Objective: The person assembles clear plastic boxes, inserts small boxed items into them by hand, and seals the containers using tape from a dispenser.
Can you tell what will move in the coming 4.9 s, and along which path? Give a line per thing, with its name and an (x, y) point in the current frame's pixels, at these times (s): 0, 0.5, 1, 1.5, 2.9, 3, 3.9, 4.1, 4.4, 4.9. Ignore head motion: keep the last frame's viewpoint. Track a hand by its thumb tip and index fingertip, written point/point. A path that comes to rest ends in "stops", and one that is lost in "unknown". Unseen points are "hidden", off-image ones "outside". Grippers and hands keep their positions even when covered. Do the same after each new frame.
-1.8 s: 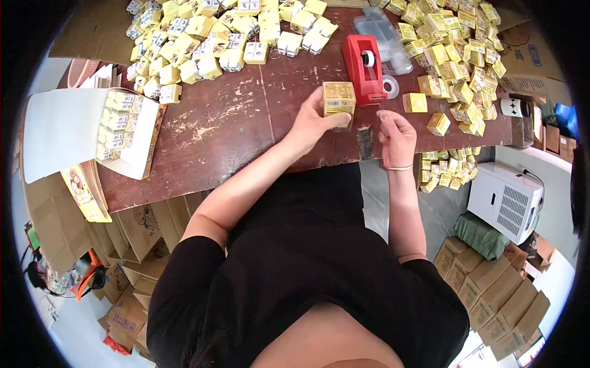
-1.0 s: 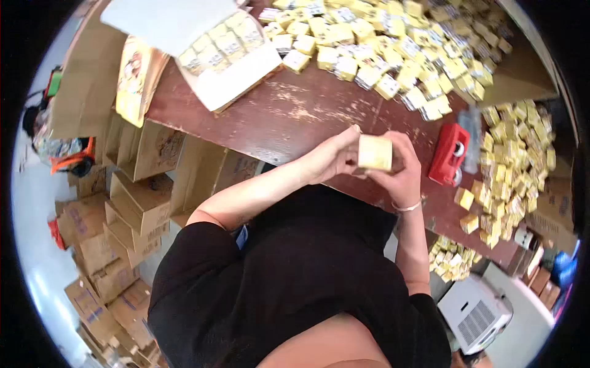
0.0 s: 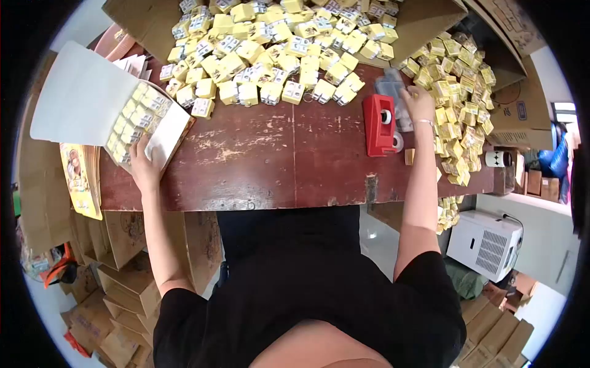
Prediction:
clear plastic folding box: hidden (397, 82) (310, 153) (315, 143) (333, 191) (333, 191) (394, 147) (372, 163) (331, 146) (286, 147)
small yellow printed carton: (431, 176) (431, 176) (431, 176) (431, 176) (431, 176) (431, 176) (431, 176) (431, 176) (432, 176) (339, 165)
left hand: (153, 147)/(145, 138) (253, 131)/(255, 120) (314, 166)/(324, 150) (304, 138)/(297, 118) (337, 167)/(343, 159) (336, 168)/(343, 162) (337, 140)/(333, 106) (371, 173)/(374, 151) (319, 142)/(337, 143) (284, 161)/(291, 137)
right hand: (400, 91)/(408, 88) (401, 85)/(407, 84) (334, 176)/(337, 152) (331, 153)/(331, 134) (325, 201)/(321, 173) (326, 200)/(322, 172) (400, 172)/(403, 153) (365, 199)/(374, 168) (429, 180)/(439, 164) (332, 179)/(361, 154)

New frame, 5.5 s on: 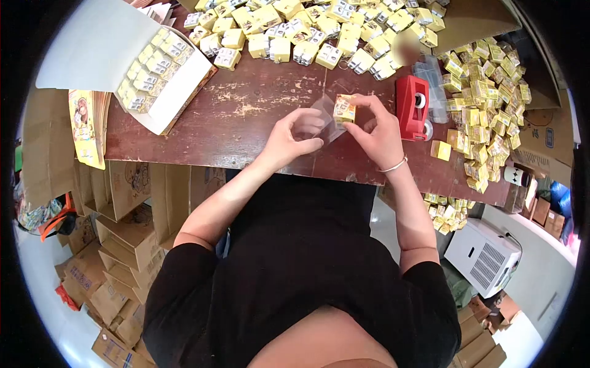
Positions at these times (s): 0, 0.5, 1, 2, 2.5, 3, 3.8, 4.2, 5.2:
clear plastic folding box: (323, 121) (318, 122) (320, 128) (279, 114) (288, 113) (337, 127) (350, 134) (361, 138) (385, 157)
small yellow printed carton: (345, 109) (348, 125) (332, 129) (279, 134) (276, 138) (326, 133) hidden hidden hidden
yellow keypad keychain: (360, 62) (360, 62) (360, 62) (350, 115) (361, 109) (343, 124) (348, 139) (359, 134) (381, 156)
left hand: (320, 143)/(319, 112) (310, 125)/(299, 105) (317, 134)/(311, 106) (273, 108)/(291, 104) (293, 130)/(291, 115) (340, 150)/(339, 118) (344, 133)/(351, 117) (363, 136)/(368, 117) (384, 159)/(397, 145)
right hand: (347, 123)/(354, 101) (349, 134)/(355, 116) (341, 140)/(346, 122) (353, 112)/(369, 117) (363, 123)/(359, 97) (364, 131)/(342, 110) (353, 135)/(349, 140) (340, 150)/(369, 114) (359, 157)/(392, 129)

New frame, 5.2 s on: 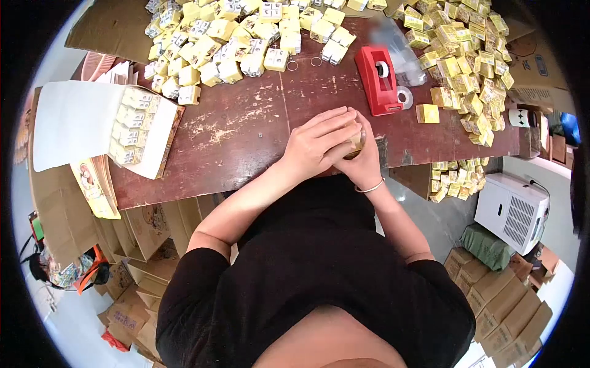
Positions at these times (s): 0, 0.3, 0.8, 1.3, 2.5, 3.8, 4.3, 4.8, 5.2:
clear plastic folding box: (353, 142) (363, 146) (379, 125) (374, 122) (351, 113) (322, 114) (306, 110) (302, 116) (250, 179)
small yellow printed carton: hidden hidden hidden hidden (340, 104) (327, 115) (310, 109) (304, 114) (253, 184)
yellow keypad keychain: (355, 141) (365, 145) (381, 125) (376, 122) (360, 120) hidden hidden hidden hidden
left hand: (350, 144)/(357, 126) (363, 156)/(373, 127) (375, 142)/(382, 112) (371, 139)/(376, 111) (350, 110)/(361, 102) (321, 119)/(317, 97) (303, 116)/(295, 93) (312, 132)/(298, 108) (234, 150)/(253, 140)
right hand: (329, 150)/(353, 109) (343, 155)/(367, 122) (392, 100)/(394, 99) (399, 126)/(397, 125) (376, 130)/(387, 111) (346, 124)/(340, 125) (332, 124)/(326, 123) (306, 123)/(314, 96) (269, 180)/(241, 151)

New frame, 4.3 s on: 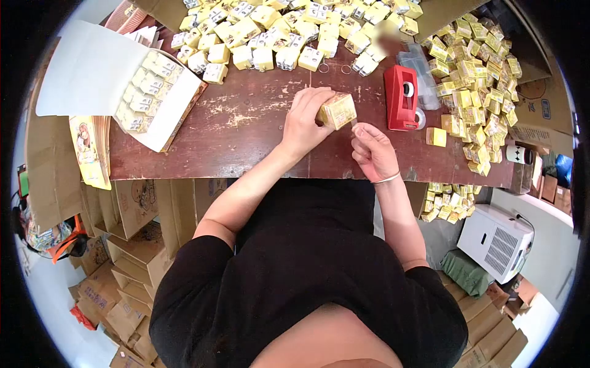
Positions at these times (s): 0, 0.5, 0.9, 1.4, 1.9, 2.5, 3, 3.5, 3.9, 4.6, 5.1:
clear plastic folding box: (337, 111) (332, 116) (275, 166) (175, 81) (178, 76) stops
small yellow printed carton: (340, 111) (333, 115) (276, 171) hidden hidden hidden hidden hidden hidden hidden hidden
clear plastic folding box: hidden hidden hidden hidden (408, 57) (342, 106) (323, 119) (333, 110) (338, 103) (340, 152) (345, 156)
left hand: (331, 117)/(332, 94) (339, 133)/(329, 108) (263, 133)/(281, 129) (175, 81)/(168, 72) (185, 83)/(176, 72) (331, 111)/(339, 111) (327, 132)/(332, 131) (326, 113)/(331, 102) (338, 121)/(329, 88) (344, 143)/(354, 116) (346, 136)/(350, 129)
right hand: (358, 130)/(353, 127) (334, 124)/(344, 101) (293, 170)/(274, 135) (371, 116)/(372, 104) (404, 68)/(417, 57) (361, 118)/(366, 117) (343, 141)/(351, 123) (346, 110)/(344, 105) (348, 116)/(357, 91) (333, 159)/(330, 133) (335, 167)/(336, 138)

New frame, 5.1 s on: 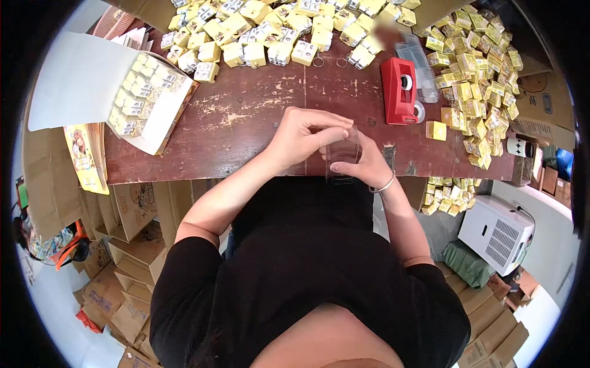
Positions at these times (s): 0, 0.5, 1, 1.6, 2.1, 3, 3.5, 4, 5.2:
clear plastic folding box: (342, 155) (345, 156) (348, 165) (362, 146) (344, 103) (317, 111) (314, 120) (305, 119) (280, 116)
small yellow printed carton: (436, 131) (436, 131) (436, 131) (436, 131) (438, 130) (363, 124) (353, 98) (319, 114) (270, 138)
yellow keypad keychain: (360, 57) (360, 57) (360, 57) (360, 57) (360, 57) (360, 57) (360, 57) (360, 57) (351, 102)
left hand: (343, 134)/(347, 127) (340, 141)/(347, 131) (342, 158)/(356, 138) (354, 137)/(369, 107) (347, 128)/(355, 108) (313, 129)/(327, 113) (312, 144)/(311, 119) (303, 132)/(292, 107) (258, 116)/(292, 113)
right hand: (332, 166)/(332, 135) (335, 168)/(335, 138) (339, 168)/(337, 138) (364, 152)/(364, 123) (440, 129)/(445, 130) (371, 139)/(360, 116) (362, 113)/(366, 86) (335, 122)/(336, 97) (360, 114)/(346, 85)

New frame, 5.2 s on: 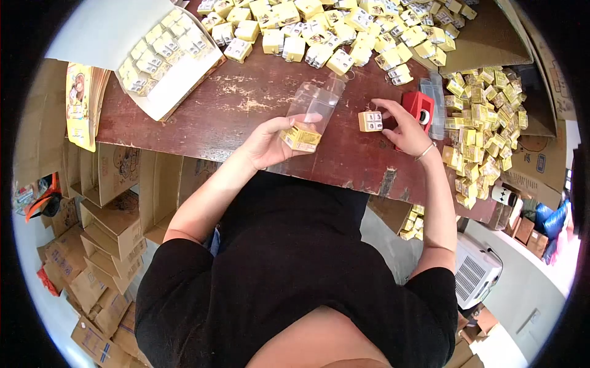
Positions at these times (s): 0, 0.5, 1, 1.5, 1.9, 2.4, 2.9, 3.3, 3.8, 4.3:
clear plastic folding box: (309, 117) (314, 116) (339, 135) (350, 136) (352, 145) (347, 144) (378, 162) (393, 175) (397, 159) (403, 161)
small yellow printed carton: (301, 137) (296, 139) (319, 145) (330, 151) (340, 156) (351, 162) hidden hidden hidden hidden
yellow keypad keychain: (371, 121) (381, 129) (379, 127) (348, 136) (350, 145) (343, 135) (374, 158) (383, 157) (393, 157) (400, 160)
left hand: (290, 111)/(318, 117) (307, 123)/(313, 120) (336, 148)/(339, 134) (347, 156)/(351, 116) (341, 138)/(352, 132) (353, 141)/(355, 123) (385, 153)/(394, 143) (395, 171)/(410, 162) (392, 170)/(405, 149) (395, 172)/(411, 151)
right hand: (378, 135)/(374, 105) (385, 142)/(381, 117) (395, 135)/(381, 112) (369, 145)/(360, 152) (358, 134)/(352, 141) (358, 156)/(368, 131) (354, 162)/(393, 136) (366, 170)/(405, 145) (420, 151)/(424, 146) (411, 159)/(413, 158)

